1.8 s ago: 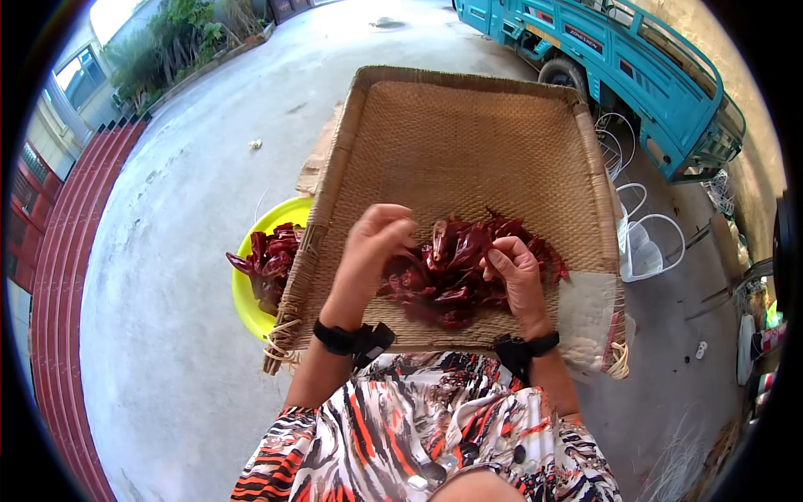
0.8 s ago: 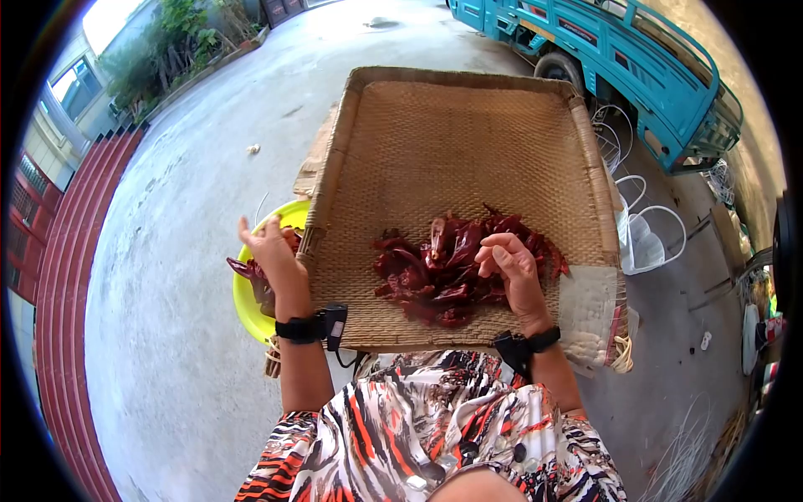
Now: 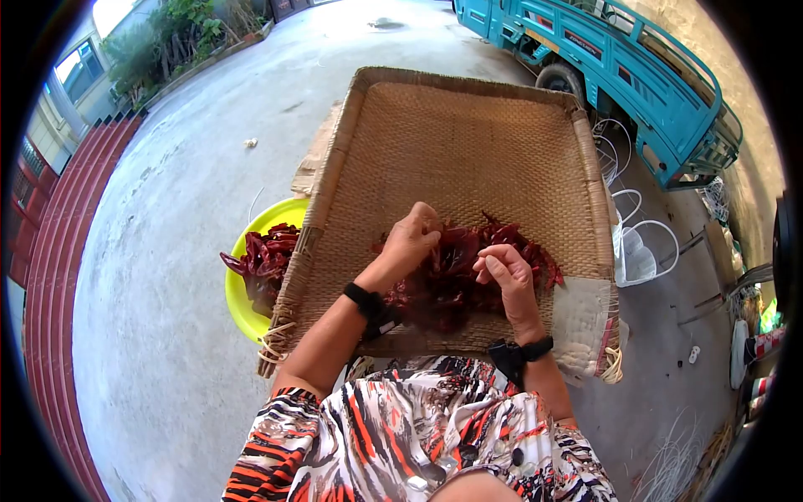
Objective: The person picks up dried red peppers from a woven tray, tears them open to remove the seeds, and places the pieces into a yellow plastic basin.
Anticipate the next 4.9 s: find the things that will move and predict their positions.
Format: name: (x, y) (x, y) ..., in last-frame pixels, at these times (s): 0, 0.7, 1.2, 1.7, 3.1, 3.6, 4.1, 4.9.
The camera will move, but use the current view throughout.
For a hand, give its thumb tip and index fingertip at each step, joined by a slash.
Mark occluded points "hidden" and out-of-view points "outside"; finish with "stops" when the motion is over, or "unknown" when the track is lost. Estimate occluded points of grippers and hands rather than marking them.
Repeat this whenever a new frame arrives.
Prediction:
dried red pepper: (435, 252) (262, 217) hidden hidden hidden hidden hidden hidden
dried red pepper: hidden hidden hidden hidden (497, 246) (464, 267) (414, 216) hidden
left hand: (441, 237)/(439, 225) (267, 210)/(256, 202) (439, 268)/(436, 250) (451, 276)/(452, 273) (423, 245)/(426, 243) (458, 269)/(457, 261) (395, 222)/(396, 223) (423, 249)/(426, 238)
right hand: (490, 257)/(482, 254) (467, 272)/(449, 261) (484, 254)/(486, 239) (479, 261)/(479, 248) (503, 251)/(505, 240) (477, 262)/(473, 258) (507, 241)/(506, 232) (497, 260)/(499, 236)

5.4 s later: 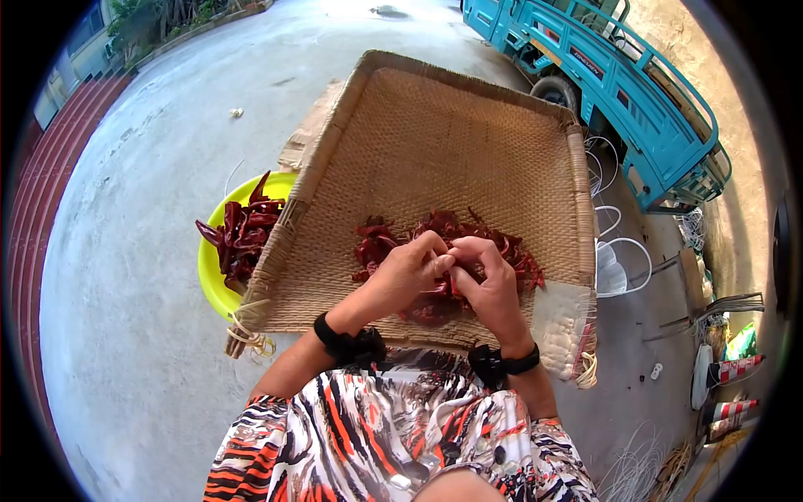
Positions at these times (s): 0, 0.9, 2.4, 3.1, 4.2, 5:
dried red pepper with orange patch: (459, 267) (465, 272) (234, 251) stops
dried red pepper: hidden hidden (522, 269) (453, 270) (451, 262) (231, 187)
left hand: (452, 258)/(445, 260) (302, 180)/(297, 169) (334, 188)/(339, 179) (450, 257)/(454, 262) (452, 267)/(447, 270) (232, 193)/(242, 186)
right hand: (450, 268)/(456, 244) (470, 265)/(473, 243) (534, 270)/(541, 265) (461, 278)/(464, 270) (461, 253)/(467, 250) (506, 242)/(515, 241)

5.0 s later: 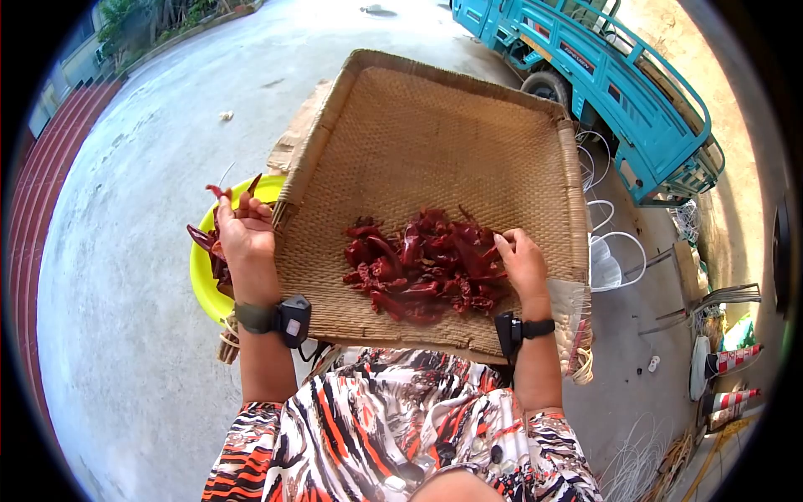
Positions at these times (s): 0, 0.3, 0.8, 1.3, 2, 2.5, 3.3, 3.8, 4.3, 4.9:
dried red pepper: (492, 252) (492, 250) (493, 248) (460, 250) (212, 197) hidden hidden hidden hidden hidden
long dried red pepper: (468, 255) (468, 255) (468, 255) (466, 252) (463, 248) (440, 243) (229, 190) hidden hidden hidden
dried red pepper: hidden hidden hidden hidden (480, 234) (480, 234) (480, 234) (480, 234) (479, 240) (441, 275)
left hand: (220, 197)/(231, 190) (253, 189)/(259, 183) (417, 244)/(420, 242) (440, 259)/(439, 262) (221, 200)/(230, 199) (428, 256)/(424, 242) (240, 189)/(251, 185) (282, 185)/(286, 179) (430, 255)/(429, 251) (437, 264)/(433, 267)
right hand: (497, 240)/(507, 238) (499, 239)/(507, 235) (504, 237)/(503, 220) (476, 249)/(476, 233) (476, 260)/(476, 246) (458, 254)/(459, 237) (502, 255)/(508, 237) (498, 251)/(501, 240) (487, 246)/(497, 237) (451, 268)/(446, 259)

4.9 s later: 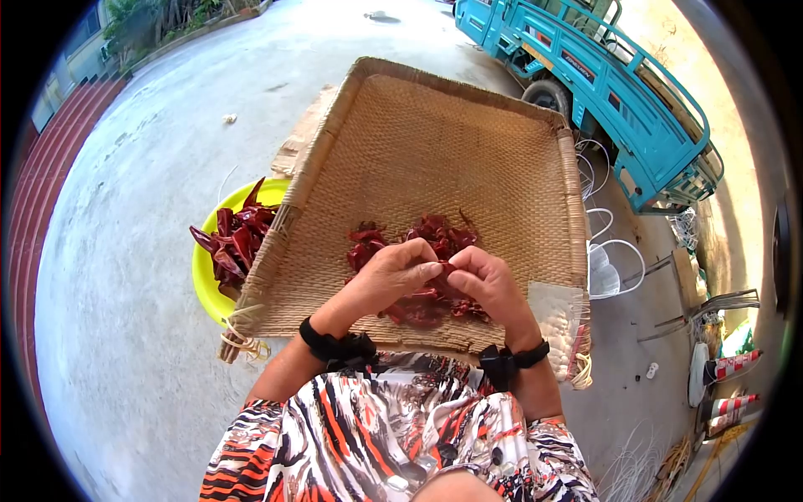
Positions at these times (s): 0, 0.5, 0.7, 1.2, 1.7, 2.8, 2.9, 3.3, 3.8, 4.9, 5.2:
dried red pepper: (445, 275) (239, 185) hidden hidden hidden hidden hidden hidden hidden hidden hidden
dried red pepper: (462, 236) (462, 236) (463, 236) (429, 252) (426, 246) hidden hidden hidden hidden hidden hidden
dried red pepper: hidden hidden hidden hidden hidden (453, 267) (438, 252) (272, 184) hidden hidden hidden
dried red pepper: hidden hidden hidden hidden hidden hidden hidden (491, 278) (491, 280) (456, 273) (448, 265)
left hand: (438, 268)/(434, 271) (242, 201)/(255, 199) (278, 194)/(284, 188) (438, 255)/(434, 239) (410, 231)/(411, 237) (448, 287)/(443, 280) (445, 279)/(441, 277) (273, 185)/(289, 184) (330, 197)/(334, 189) (449, 274)/(446, 265) (441, 262)/(445, 261)
right hand: (452, 272)/(447, 263) (465, 245)/(476, 220) (460, 245)/(468, 226) (436, 266)/(438, 246) (447, 270)/(453, 240) (470, 271)/(470, 259) (456, 276)/(454, 264) (497, 285)/(498, 273) (498, 295)/(493, 262) (442, 280)/(442, 266) (438, 278)/(449, 246)

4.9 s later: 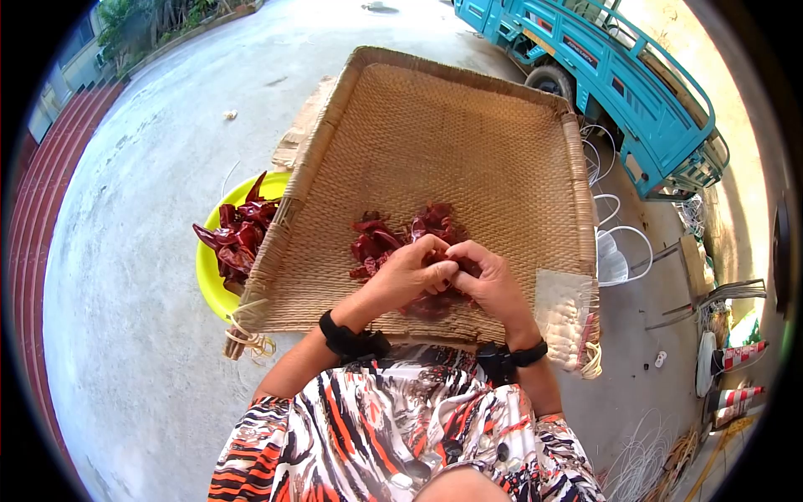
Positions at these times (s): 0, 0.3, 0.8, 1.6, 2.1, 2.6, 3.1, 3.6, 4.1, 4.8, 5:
dried red pepper: (462, 262) (454, 254) (392, 204) hidden hidden hidden hidden hidden hidden hidden hidden
dried red pepper: hidden hidden (461, 267) (476, 262) (464, 259) hidden hidden hidden hidden hidden hidden
wrinkled dried red pepper: hidden hidden (479, 293) (479, 293) (479, 293) (479, 285) (487, 278) (454, 256) stops
left hand: (454, 263)/(451, 254) (446, 251)/(451, 250) (369, 195)/(374, 197) (426, 253)/(422, 232) (442, 257)/(444, 260) (240, 190)/(261, 184) (430, 245)/(433, 241) (459, 264)/(454, 256) (436, 240)/(439, 244) (439, 246)/(436, 247) (438, 249)/(434, 252)
right hand: (448, 270)/(447, 255) (444, 267)/(454, 235) (492, 249)/(494, 233) (476, 266)/(477, 252) (478, 266)/(476, 251) (474, 298)/(477, 274) (473, 289)/(473, 274) (458, 276)/(461, 254) (458, 269)/(458, 249) (468, 259)/(468, 253) (467, 261)/(467, 253)

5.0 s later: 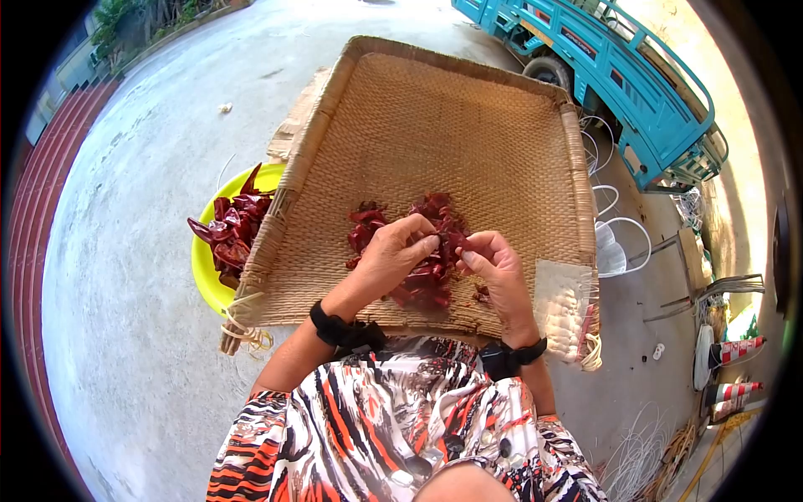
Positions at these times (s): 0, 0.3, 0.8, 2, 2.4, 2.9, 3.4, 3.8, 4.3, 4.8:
wrinkled dried red pepper: (447, 246) (406, 203) hidden hidden hidden hidden hidden hidden hidden hidden
small dried pepper scrap: (482, 295) (482, 295) (484, 292) (310, 175) hidden hidden hidden hidden hidden hidden
dried red pepper: hidden (425, 272) (425, 272) (425, 272) (425, 274) (447, 268) (318, 190) hidden hidden hidden
dried red pepper: hidden (437, 295) (437, 295) (437, 295) (437, 295) (437, 295) (430, 291) (431, 287) (442, 261) (416, 242)
left hand: (437, 239)/(432, 242) (384, 194)/(387, 203) (229, 180)/(238, 180) (310, 181)/(307, 172) (311, 191)/(298, 169) (439, 273)/(443, 258) (309, 193)/(305, 181) (298, 199)/(291, 180) (436, 271)/(436, 260) (398, 224)/(392, 221)
right hand: (466, 251)/(466, 243) (480, 251)/(480, 245) (484, 298)/(486, 286) (459, 266)/(456, 254) (443, 279)/(441, 264) (465, 269)/(456, 264) (453, 295)/(442, 280) (450, 286)/(439, 274) (451, 270)/(448, 262) (447, 274)/(445, 263)

